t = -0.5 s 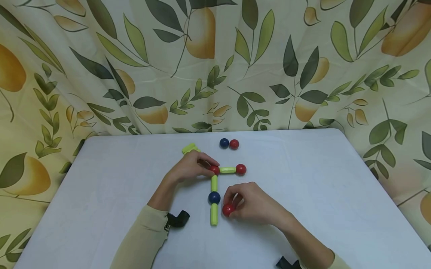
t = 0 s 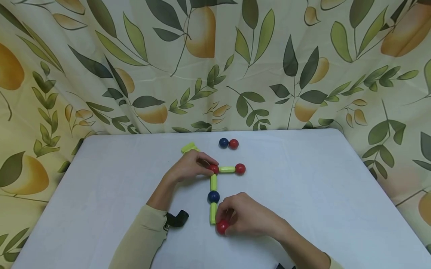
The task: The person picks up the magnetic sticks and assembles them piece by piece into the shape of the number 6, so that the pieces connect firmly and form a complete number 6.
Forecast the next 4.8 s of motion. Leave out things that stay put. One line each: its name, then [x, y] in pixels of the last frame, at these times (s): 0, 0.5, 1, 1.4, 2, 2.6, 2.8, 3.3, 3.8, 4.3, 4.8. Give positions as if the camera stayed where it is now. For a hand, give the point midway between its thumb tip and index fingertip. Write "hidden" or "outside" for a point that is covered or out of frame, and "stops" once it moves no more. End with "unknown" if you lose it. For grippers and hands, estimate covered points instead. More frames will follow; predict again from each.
red magnetic ball: [223, 226] [216, 232] stops
left hand: [224, 169] [224, 169] [224, 169] [224, 169] [224, 169] [224, 169] [224, 169] [223, 169] [224, 170] [220, 166] [205, 154]
right hand: [228, 227] [221, 231] [219, 231] [219, 230] [239, 176] [245, 168] stops

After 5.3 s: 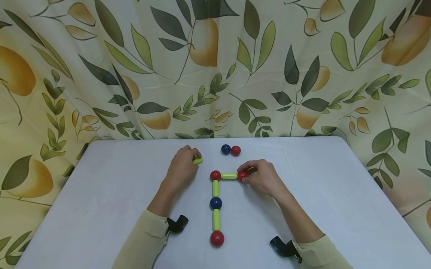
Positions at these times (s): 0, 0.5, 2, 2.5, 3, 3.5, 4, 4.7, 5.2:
lime green magnetic stick: [196, 161] [198, 164] [232, 185] [234, 198] [234, 200] stops
left hand: [205, 162] [207, 165] [243, 186] [246, 197] [245, 200] stops

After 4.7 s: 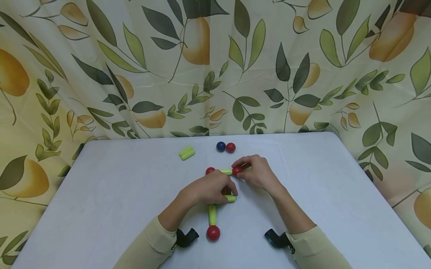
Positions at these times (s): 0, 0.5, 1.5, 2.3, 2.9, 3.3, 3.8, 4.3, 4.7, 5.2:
lime green magnetic stick: [188, 155] [188, 155] hidden [190, 155] [191, 158] [192, 159] [198, 165] [209, 173] [216, 181] [225, 195]
left hand: [241, 199] [240, 198] [210, 157] [200, 156] [200, 158] [202, 159] [208, 164] [220, 174] [227, 181] [236, 196]

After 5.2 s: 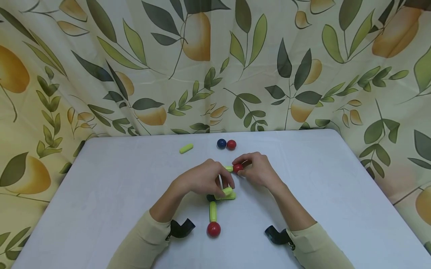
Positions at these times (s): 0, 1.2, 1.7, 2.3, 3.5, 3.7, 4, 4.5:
lime green magnetic stick: [226, 192] [232, 222] [231, 226] [230, 228] stops
left hand: [237, 193] [245, 222] [244, 226] [244, 229] [242, 223] [238, 210] [227, 181] [221, 169]

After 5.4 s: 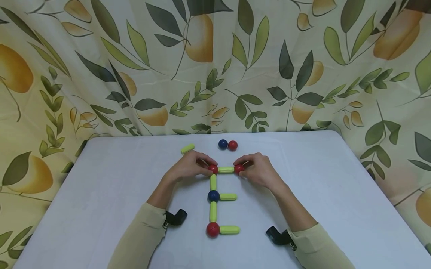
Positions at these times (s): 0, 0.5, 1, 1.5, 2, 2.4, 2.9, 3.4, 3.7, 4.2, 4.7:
red magnetic ball: [232, 146] [232, 146] [232, 146] [235, 149] [243, 155] [249, 165] [245, 181] [244, 194] stops
right hand: [244, 169] [246, 162] [241, 145] [240, 148] [248, 153] [253, 165] [249, 181] [246, 196] [244, 198] stops

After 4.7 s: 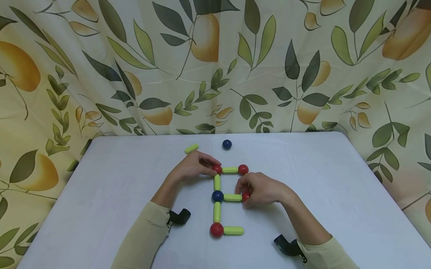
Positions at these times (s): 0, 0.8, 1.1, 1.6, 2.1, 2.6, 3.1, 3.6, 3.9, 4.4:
left hand: [226, 169] [226, 168] [226, 168] [226, 168] [226, 168] [226, 168] [226, 168] [219, 161] [205, 149] [203, 147]
right hand: [247, 201] [247, 199] [247, 199] [246, 198] [249, 179] [251, 165] stops

